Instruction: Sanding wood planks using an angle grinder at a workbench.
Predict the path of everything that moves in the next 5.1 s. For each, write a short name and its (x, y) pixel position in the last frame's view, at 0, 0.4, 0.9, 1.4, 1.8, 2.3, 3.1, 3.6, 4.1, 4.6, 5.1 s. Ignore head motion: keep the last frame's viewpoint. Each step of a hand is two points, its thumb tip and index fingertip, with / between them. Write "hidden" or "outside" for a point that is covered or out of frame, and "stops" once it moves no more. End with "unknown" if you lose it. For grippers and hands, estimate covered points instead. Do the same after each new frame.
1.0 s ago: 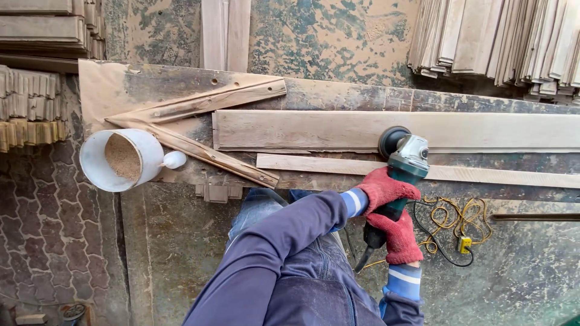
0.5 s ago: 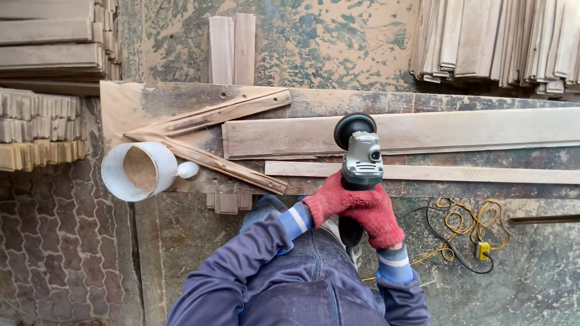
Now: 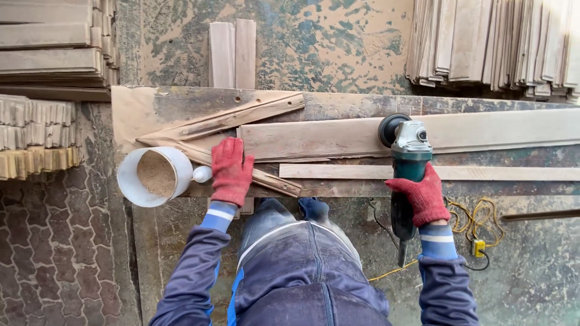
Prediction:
teal and silver angle grinder: (409, 172) (400, 177) (329, 173) (417, 161) (346, 169) (433, 167) (380, 170) (331, 162) (301, 162) (386, 163) (301, 161)
left hand: (254, 154)/(241, 140) (257, 157)/(239, 139) (257, 159)/(241, 138) (258, 159)/(242, 139) (256, 159)/(238, 138) (255, 160)/(236, 138) (254, 159)/(238, 138) (254, 159)/(239, 138) (252, 160)/(240, 139) (250, 158)/(240, 138) (234, 156)/(233, 154)
right hand: (383, 181)/(407, 167) (375, 181)/(396, 170) (307, 189)/(325, 168) (396, 170)/(411, 157) (331, 187)/(346, 165) (411, 177)/(426, 166) (358, 186)/(376, 168) (312, 187)/(327, 161) (288, 187)/(301, 160) (368, 180)/(382, 162) (290, 186)/(299, 159)

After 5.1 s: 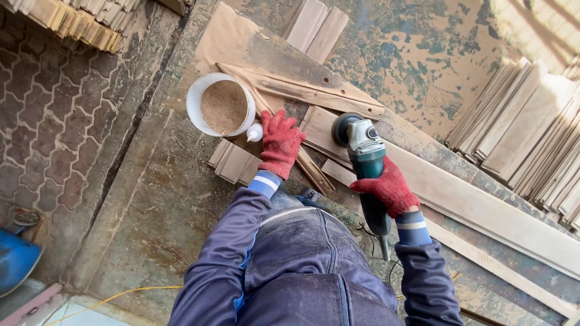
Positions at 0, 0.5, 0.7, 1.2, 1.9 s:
teal and silver angle grinder: (369, 169) (444, 227) (440, 238) (365, 191) (365, 196)
left hand: (291, 131)/(291, 129) (297, 135)/(304, 119) (298, 135)/(304, 123) (297, 138)/(296, 140) (285, 200)/(284, 198)
right hand: (348, 186)/(365, 166) (420, 229)/(436, 222) (417, 235)/(435, 231) (338, 199)/(360, 185) (339, 203)/(361, 192)

